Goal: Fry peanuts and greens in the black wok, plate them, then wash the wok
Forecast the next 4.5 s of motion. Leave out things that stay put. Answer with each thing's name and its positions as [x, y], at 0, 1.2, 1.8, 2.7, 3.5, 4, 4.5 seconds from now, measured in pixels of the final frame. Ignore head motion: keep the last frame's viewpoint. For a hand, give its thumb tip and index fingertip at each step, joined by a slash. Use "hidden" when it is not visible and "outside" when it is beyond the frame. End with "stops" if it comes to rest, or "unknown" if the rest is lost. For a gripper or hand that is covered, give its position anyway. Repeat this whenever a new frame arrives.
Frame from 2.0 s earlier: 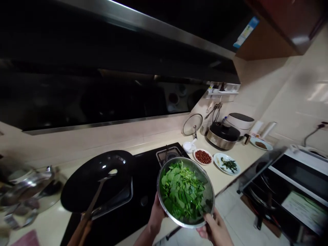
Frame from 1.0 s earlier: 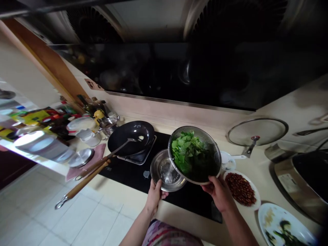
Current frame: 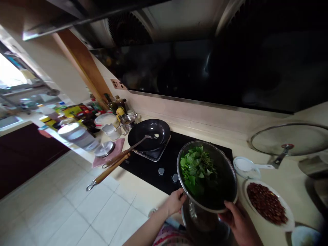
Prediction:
steel colander bowl: [207, 176] [163, 156] [133, 114] [133, 112] [134, 124] [118, 110] hidden
shiny steel basin: [205, 221] [200, 209] stops
leafy greens: [201, 172] [179, 155] [140, 123] [145, 140] stops
metal spatula with wooden handle: [128, 150] [128, 150] [138, 157] [149, 159] [146, 147] [150, 146] [151, 146]
left hand: [189, 196]/[190, 198] [129, 162]/[144, 155] [118, 125]/[120, 112] [114, 125]/[119, 111] [116, 123]/[126, 116] [109, 122]/[104, 113] unknown

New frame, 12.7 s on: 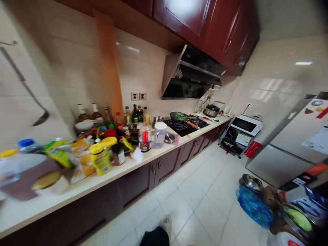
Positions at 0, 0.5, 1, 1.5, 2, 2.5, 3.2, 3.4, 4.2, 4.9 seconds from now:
metal spatula with wooden handle: hidden [190, 117] [190, 117] [194, 113] [189, 110] [191, 111] [190, 107] [190, 107] [191, 108] [194, 106]
small round steel lid: hidden [169, 138] [169, 138] [171, 135] [168, 114] [157, 116] [157, 118] [160, 117] stops

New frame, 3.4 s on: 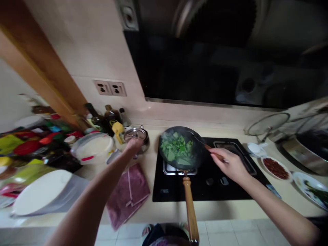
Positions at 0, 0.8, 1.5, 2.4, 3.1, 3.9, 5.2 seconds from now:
leafy greens: [177, 149] [182, 149] [184, 148] [183, 149] [182, 154] stops
metal spatula with wooden handle: [206, 146] [207, 151] [223, 146] [220, 135] [215, 178] [208, 183] [212, 144]
black wok with wooden handle: [182, 148] [182, 148] [182, 148] [189, 150] [185, 150] [184, 154] [186, 151]
left hand: [145, 145]/[144, 141] [211, 245]/[210, 242] [213, 185]/[211, 181] [196, 218]/[189, 211] [191, 217]/[185, 209] [187, 218]/[185, 218] [186, 226]/[174, 213]
right hand: [212, 157]/[208, 153] [218, 162]/[211, 160] [233, 154]/[226, 153] [225, 134]/[222, 134] [239, 195]/[225, 193] [222, 192]/[210, 191] [222, 139]/[218, 141]

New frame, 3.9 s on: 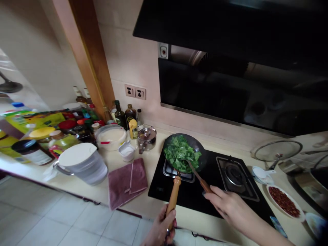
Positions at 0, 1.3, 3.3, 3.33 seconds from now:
metal spatula with wooden handle: [200, 179] [210, 149] [212, 153] [212, 156]
left hand: [176, 205]/[174, 209] [174, 211]/[166, 204] unknown
right hand: [212, 189]/[201, 187] [219, 145]/[216, 147] [223, 157]/[220, 155] [225, 162]/[221, 160]

